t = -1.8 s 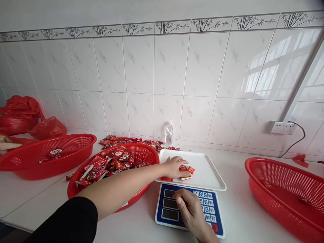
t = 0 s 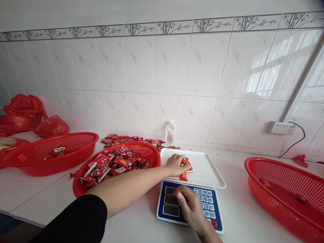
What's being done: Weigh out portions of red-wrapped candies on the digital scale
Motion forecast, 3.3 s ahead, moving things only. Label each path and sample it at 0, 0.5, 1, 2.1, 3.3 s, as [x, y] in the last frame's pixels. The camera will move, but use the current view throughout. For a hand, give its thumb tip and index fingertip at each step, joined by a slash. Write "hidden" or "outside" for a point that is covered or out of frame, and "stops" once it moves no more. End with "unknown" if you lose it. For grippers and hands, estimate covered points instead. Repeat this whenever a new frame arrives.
left hand: [190, 166]/[186, 158] [144, 164]/[149, 163] [145, 166]/[148, 162] [180, 149]/[182, 147] [186, 144]/[184, 156]
right hand: [178, 193]/[175, 199] [177, 194]/[174, 200] [177, 196]/[174, 201] [179, 191]/[175, 197] [186, 160]/[183, 167]

